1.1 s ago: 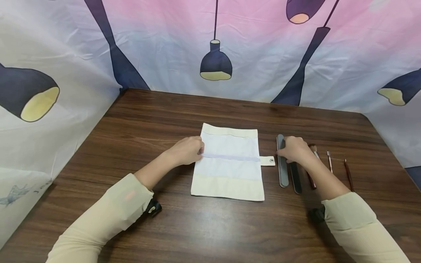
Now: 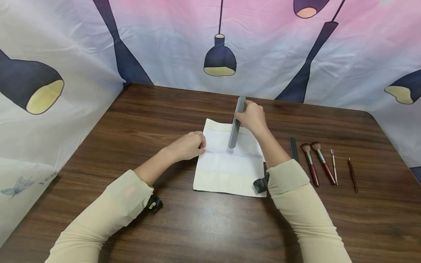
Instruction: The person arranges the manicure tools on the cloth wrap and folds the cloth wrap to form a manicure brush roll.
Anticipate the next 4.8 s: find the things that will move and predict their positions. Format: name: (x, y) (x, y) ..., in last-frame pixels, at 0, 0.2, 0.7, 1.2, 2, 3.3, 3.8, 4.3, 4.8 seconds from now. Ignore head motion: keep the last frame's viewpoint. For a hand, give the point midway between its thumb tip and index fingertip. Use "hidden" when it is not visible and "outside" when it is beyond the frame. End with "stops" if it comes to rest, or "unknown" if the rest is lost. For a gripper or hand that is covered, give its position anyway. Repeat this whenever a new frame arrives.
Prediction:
grey nail file: (237, 123) (228, 121) (217, 121) (215, 132) (210, 146) stops
black nail file: (295, 157) (295, 157) (295, 157) (295, 157) (295, 157) (295, 157) (297, 164) (295, 161) (285, 147)
left hand: (198, 150) (198, 150) (199, 149) (200, 149) (200, 148) (212, 151) stops
right hand: (235, 107) (227, 106) (217, 106) (212, 117) (206, 132) (294, 148) (291, 157) (290, 151) (283, 135)

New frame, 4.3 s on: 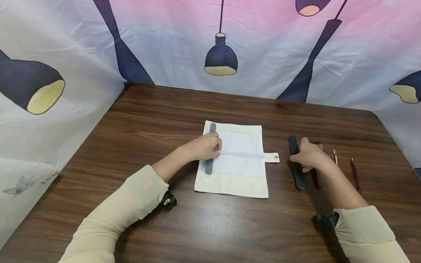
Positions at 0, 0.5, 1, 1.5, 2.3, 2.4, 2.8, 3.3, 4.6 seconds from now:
black nail file: (297, 162) (287, 147) (271, 127) (247, 114) (230, 125) (229, 129) (228, 136) (228, 142) (228, 152)
right hand: (292, 151) (285, 135) (269, 117) (245, 105) (227, 115) (227, 117) (227, 122) (227, 128) (222, 140)

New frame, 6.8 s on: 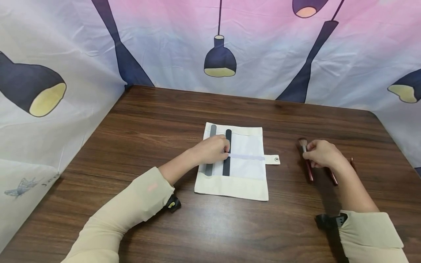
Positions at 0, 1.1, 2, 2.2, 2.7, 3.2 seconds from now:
red-handled brush: (307, 159) (261, 128) (242, 135) (239, 140) (237, 148) (237, 155)
right hand: (301, 152) (261, 123) (241, 126) (237, 131) (234, 137) (235, 144)

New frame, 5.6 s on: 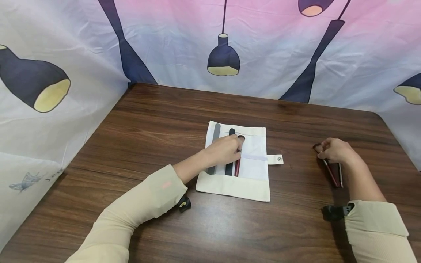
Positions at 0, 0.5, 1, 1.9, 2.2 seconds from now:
red-handled brush: hidden hidden hidden (303, 124) (281, 123)

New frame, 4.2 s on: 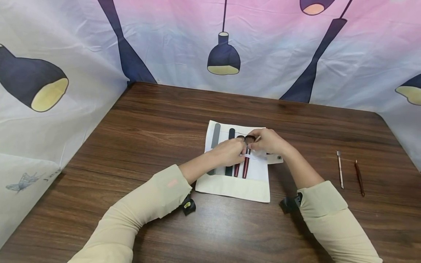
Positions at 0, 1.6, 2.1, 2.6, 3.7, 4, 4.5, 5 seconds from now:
silver cuticle pusher: (340, 169) (340, 169) (334, 164) (329, 159) (269, 129) (262, 132) (257, 140) (256, 148)

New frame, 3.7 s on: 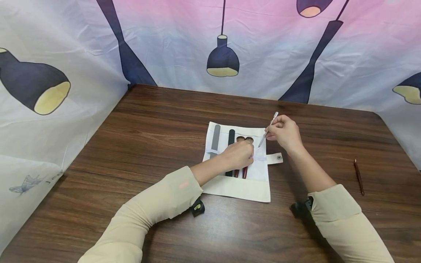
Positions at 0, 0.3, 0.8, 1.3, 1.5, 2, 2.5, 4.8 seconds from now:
silver cuticle pusher: (268, 129) (261, 133) (257, 141) (255, 149) (255, 153) (254, 157) stops
thin dark red manicure tool: (359, 178) (359, 178) (359, 178) (359, 178) (359, 178) (359, 178) (359, 178) (343, 157)
right hand: (266, 125) (259, 129) (255, 131) (252, 137) (251, 141) (251, 146) (254, 141) (338, 151)

